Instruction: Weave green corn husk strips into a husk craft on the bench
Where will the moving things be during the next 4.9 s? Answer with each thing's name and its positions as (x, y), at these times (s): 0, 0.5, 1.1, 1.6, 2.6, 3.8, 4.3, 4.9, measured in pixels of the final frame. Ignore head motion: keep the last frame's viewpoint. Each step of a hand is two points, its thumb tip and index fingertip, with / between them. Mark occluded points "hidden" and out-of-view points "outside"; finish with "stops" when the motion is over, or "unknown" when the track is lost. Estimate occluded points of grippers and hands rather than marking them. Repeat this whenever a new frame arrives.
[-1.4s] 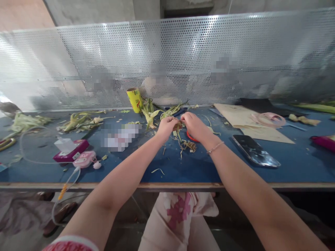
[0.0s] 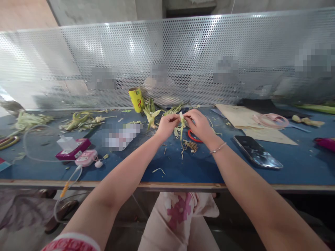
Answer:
left hand: (180, 120)/(182, 121) (185, 118)/(180, 122) (185, 122)/(182, 125) (183, 122)/(181, 123) (181, 121)/(179, 123) (179, 117)/(173, 113) (182, 127)/(181, 127) (176, 115)/(178, 121)
right hand: (186, 118)/(182, 119) (185, 119)/(183, 120) (184, 119)/(183, 122) (183, 120)/(182, 121) (181, 119)/(183, 121) (183, 119)/(185, 118) stops

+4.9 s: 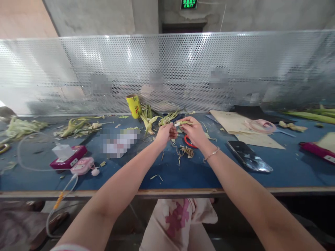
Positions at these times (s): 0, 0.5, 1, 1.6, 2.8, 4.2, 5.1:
small green corn husk craft: (181, 123) (166, 126) (163, 125) (158, 121) (157, 121) (159, 122) (156, 120)
scissors with red and yellow handles: (188, 139) (189, 137) (191, 136) (180, 129) (179, 127) (179, 128) (183, 126)
left hand: (173, 122)/(175, 128) (172, 123)/(168, 124) (170, 126)/(166, 125) (164, 122)/(161, 123) (166, 122)/(161, 122) (168, 123)/(165, 121) (162, 120)/(159, 120)
right hand: (180, 125)/(182, 123) (188, 138)/(191, 134) (192, 138)/(193, 140) (178, 134)/(184, 128) (178, 132)/(184, 126) (178, 131)/(184, 134) (181, 131)/(189, 126)

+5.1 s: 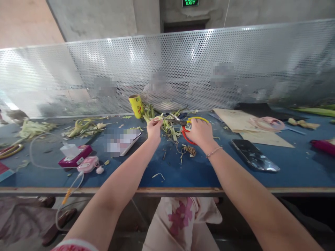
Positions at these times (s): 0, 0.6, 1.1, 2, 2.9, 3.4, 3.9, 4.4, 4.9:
small green corn husk craft: (158, 119) (159, 119) (150, 119) (161, 121) (161, 122) (164, 122) (165, 122) (168, 122) (169, 123)
left hand: (164, 119)/(160, 119) (164, 118)/(160, 120) (153, 116)/(150, 119) (163, 118)/(162, 117) (162, 117)/(161, 117) (165, 120)/(164, 119) (167, 120)/(165, 121) (171, 120)/(166, 121) (171, 121)/(167, 121)
right hand: (184, 129)/(191, 124) (182, 127)/(191, 127) (182, 133)/(189, 133) (185, 126)/(188, 117) (186, 124)/(189, 116) (184, 125)/(187, 117) (182, 127)/(184, 120) (184, 126)/(186, 119) (190, 126)/(190, 124)

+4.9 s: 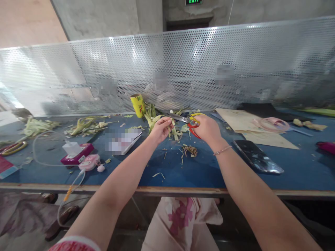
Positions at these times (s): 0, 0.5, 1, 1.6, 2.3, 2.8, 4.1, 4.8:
small green corn husk craft: (171, 123) (163, 119) (165, 119) (167, 121) (168, 121) (168, 121) (164, 124) (165, 124)
scissors with red and yellow handles: (189, 123) (192, 123) (189, 127) (188, 130) (189, 130) (193, 127) (191, 124) (186, 126)
left hand: (172, 120)/(169, 120) (167, 118)/(161, 115) (170, 119)/(166, 118) (173, 120)/(169, 120) (173, 121)/(170, 121) (172, 120)/(169, 120) (165, 122)/(162, 120) (167, 124)/(164, 121)
right hand: (192, 125)/(191, 124) (191, 127)/(192, 125) (187, 131)/(189, 131) (180, 133)/(189, 134) (185, 134)/(191, 135) (190, 129)/(193, 134) (189, 128)/(193, 126) (187, 130)/(190, 125)

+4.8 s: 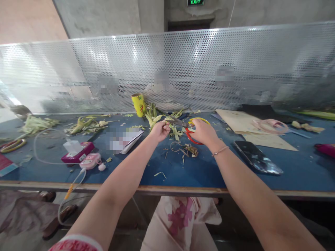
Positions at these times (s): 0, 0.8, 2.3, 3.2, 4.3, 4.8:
left hand: (168, 124)/(165, 121) (169, 123)/(165, 122) (170, 123)/(167, 122) (173, 123)/(171, 122) stops
right hand: (187, 130)/(191, 125) (189, 130)/(191, 126) (191, 130)/(192, 131) (191, 128)/(192, 124) (193, 126)/(193, 125) (191, 127)/(191, 125)

